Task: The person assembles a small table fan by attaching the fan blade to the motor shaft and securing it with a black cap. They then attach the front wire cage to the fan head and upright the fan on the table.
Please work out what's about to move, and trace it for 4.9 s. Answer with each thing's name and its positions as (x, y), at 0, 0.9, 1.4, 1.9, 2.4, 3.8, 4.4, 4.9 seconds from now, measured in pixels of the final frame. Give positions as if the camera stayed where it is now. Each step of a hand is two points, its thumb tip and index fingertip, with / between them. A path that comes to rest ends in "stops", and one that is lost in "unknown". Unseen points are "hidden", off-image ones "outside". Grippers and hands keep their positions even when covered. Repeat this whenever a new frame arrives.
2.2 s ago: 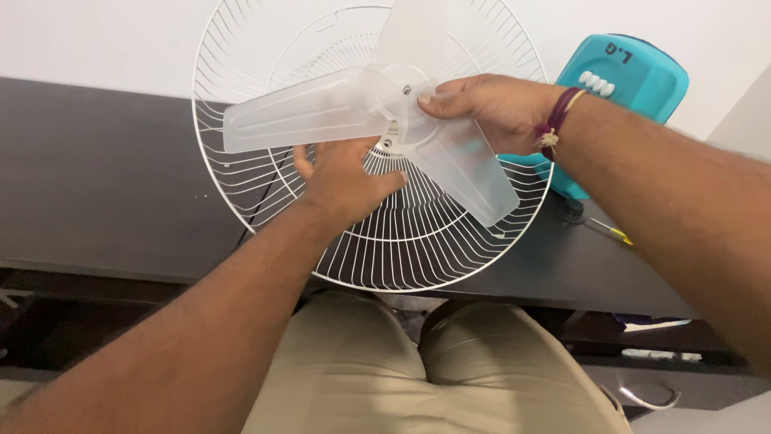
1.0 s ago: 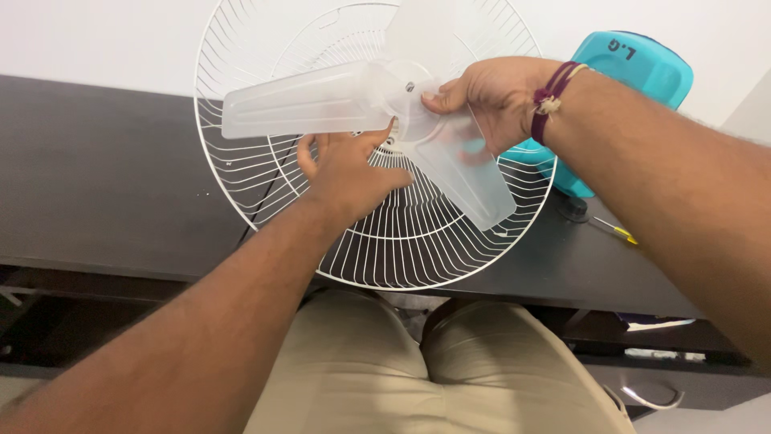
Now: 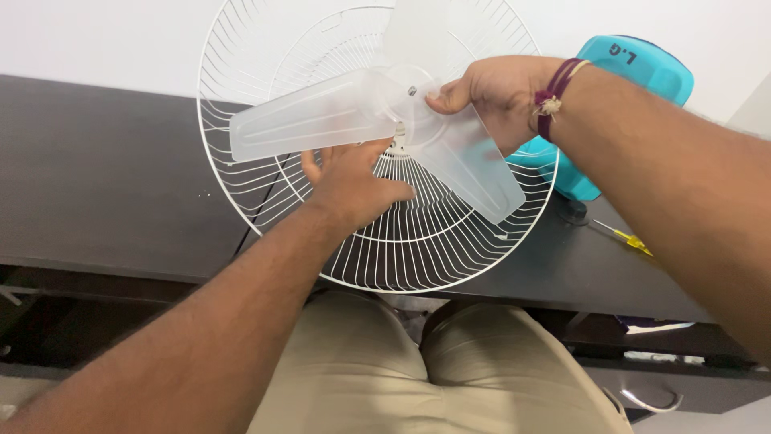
translucent three-blade fan propeller: (408, 104) (411, 104) (403, 100) (397, 104) (388, 99) (390, 101) (381, 111) (381, 112)
round black cap: (575, 212) (575, 212) (575, 212) (575, 212) (575, 212) (465, 95) (388, 93) (389, 93)
left hand: (415, 201)/(395, 138) (415, 204)/(401, 133) (416, 190)/(394, 125) (417, 176)/(385, 129) (418, 161)/(376, 129) (414, 155)/(378, 128) (405, 149)/(376, 126) (404, 151)/(376, 129)
right hand: (422, 101)/(413, 113) (426, 101)/(419, 113) (424, 89)/(443, 97) (561, 125)/(565, 137) (570, 254)/(573, 239) (466, 111)/(479, 73) (392, 103)/(381, 68) (388, 101)/(403, 70)

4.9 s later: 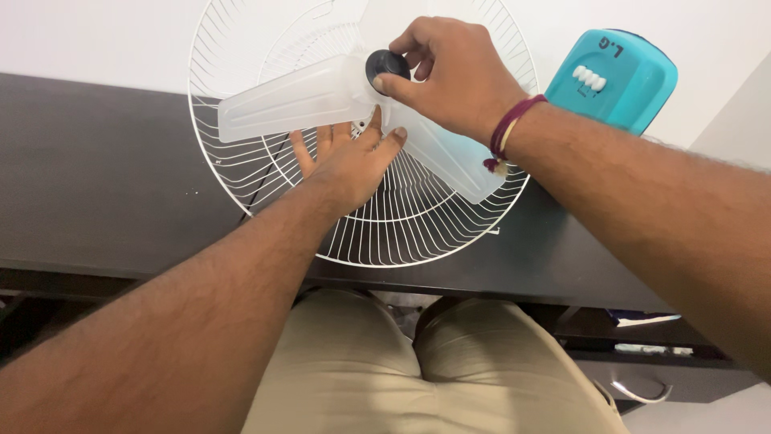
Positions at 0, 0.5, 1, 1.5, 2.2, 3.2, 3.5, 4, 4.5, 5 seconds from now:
right hand: (386, 81)/(401, 50) (382, 75)/(397, 51) (386, 71)/(393, 48) (385, 78)/(386, 40) (387, 69)/(383, 44) (390, 74)/(384, 52) (385, 78)/(385, 43) (387, 79)/(397, 44) (385, 78)/(404, 53) (378, 74)/(400, 51)

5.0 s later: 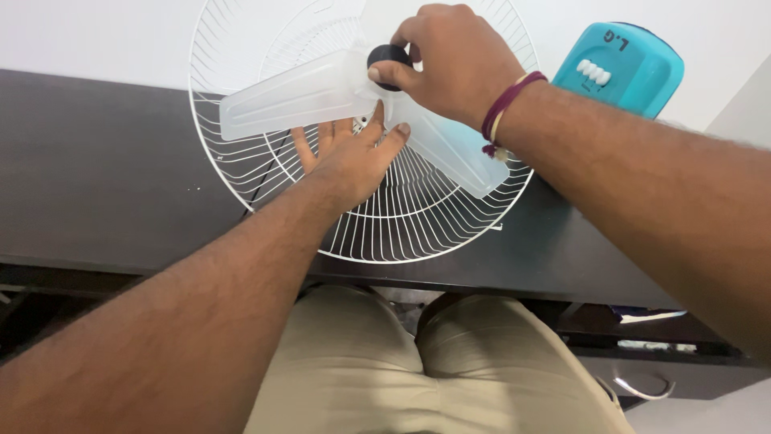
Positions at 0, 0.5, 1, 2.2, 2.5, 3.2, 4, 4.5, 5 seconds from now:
translucent three-blade fan propeller: (381, 90) (379, 87) (381, 85) (382, 82) (383, 78) (388, 72) (393, 63) (392, 63) (503, 50)
round black cap: (389, 66) (386, 63) (391, 62) (390, 56) (393, 45) (477, 48) (468, 49) (473, 45) hidden
left hand: (406, 129)/(376, 106) (407, 127)/(376, 103) (408, 127)/(376, 103) (408, 125)/(376, 100) (407, 127)/(376, 100) (403, 129)/(359, 88) (403, 116)/(372, 87) (384, 119)/(384, 102) (396, 135)/(377, 83)
right hand: (380, 72)/(402, 48) (380, 63)/(395, 42) (378, 64)/(404, 35) (378, 65)/(397, 41) (396, 43)/(401, 24) (482, 9)/(448, 21) (434, 70)/(435, 50) (440, 41)/(436, 43) outside/(477, 7)

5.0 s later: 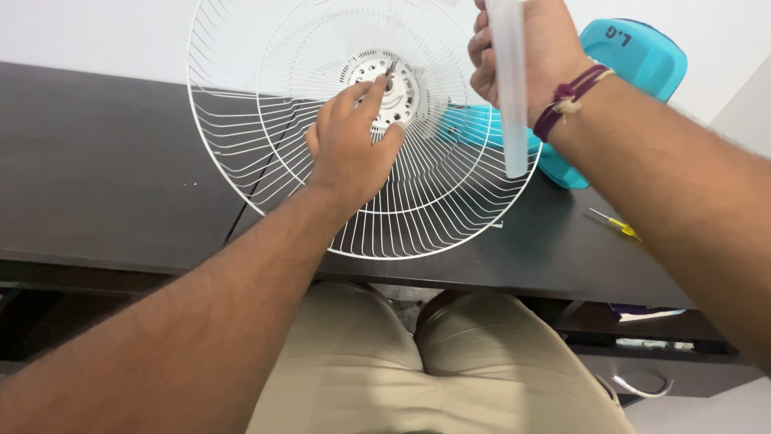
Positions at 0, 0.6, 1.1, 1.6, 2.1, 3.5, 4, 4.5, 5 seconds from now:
translucent three-blade fan propeller: (508, 48) (540, 41) (530, 41) (518, 39) (473, 44) (406, 62) (399, 62) (398, 65) (397, 69)
round black cap: hidden hidden hidden hidden (515, 18) (476, 46) hidden hidden hidden
left hand: (400, 133)/(382, 80) (394, 105)/(375, 75) outside/(457, 7) outside/(452, 10) (397, 42)/(387, 45) (386, 51)/(400, 72) (377, 55)/(398, 87) (383, 63)/(398, 94) (381, 69)/(390, 81)
right hand: outside/(484, 5) outside/(496, 5) outside/(481, 7) outside/(473, 17) (476, 13)/(471, 14) (433, 42)/(439, 48) (414, 46)/(403, 67) (412, 43)/(396, 70) (487, 47)/(485, 51)

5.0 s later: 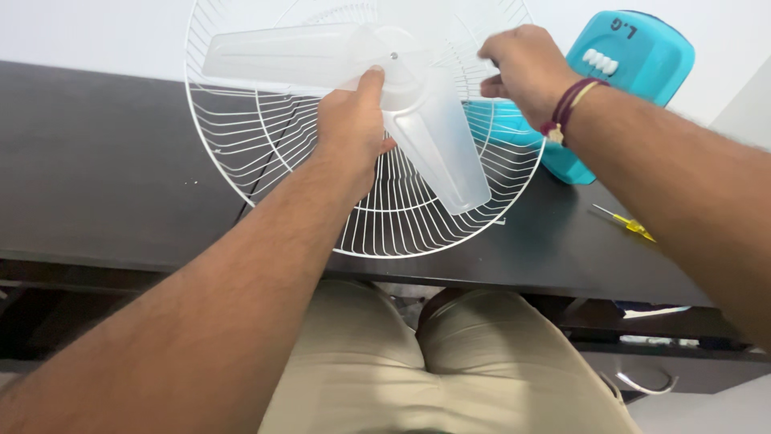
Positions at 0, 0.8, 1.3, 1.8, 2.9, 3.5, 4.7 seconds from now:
round black cap: hidden (511, 154) (460, 215) stops
left hand: (376, 71)/(386, 82) (375, 75)/(390, 87) (374, 74)/(394, 90) (375, 75)/(396, 97) (384, 75)/(394, 88) (381, 71)/(393, 83) (380, 70)/(388, 79)
right hand: (483, 47)/(481, 51) (500, 174)/(497, 143) (493, 165)/(486, 139) (413, 61)/(405, 79) (398, 50)/(398, 69) (391, 48)/(385, 80) (392, 50)/(391, 67)

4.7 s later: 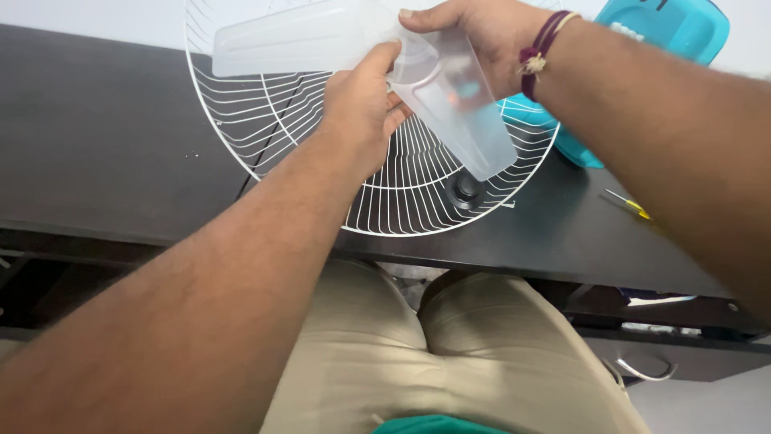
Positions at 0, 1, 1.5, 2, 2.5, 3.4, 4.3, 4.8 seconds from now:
left hand: (394, 43)/(401, 55) (388, 37)/(398, 56) (392, 40)/(404, 57) (388, 18)/(392, 52) (387, 15)/(378, 46) (390, 5)/(399, 38) outside/(386, 35) outside/(393, 34)
right hand: (407, 21)/(404, 41) (407, 16)/(394, 59) (406, 18)/(398, 49) (410, 20)/(397, 53) (414, 17)/(401, 53) (453, 20)/(455, 41) (423, 5)/(440, 25) (406, 22)/(426, 18)

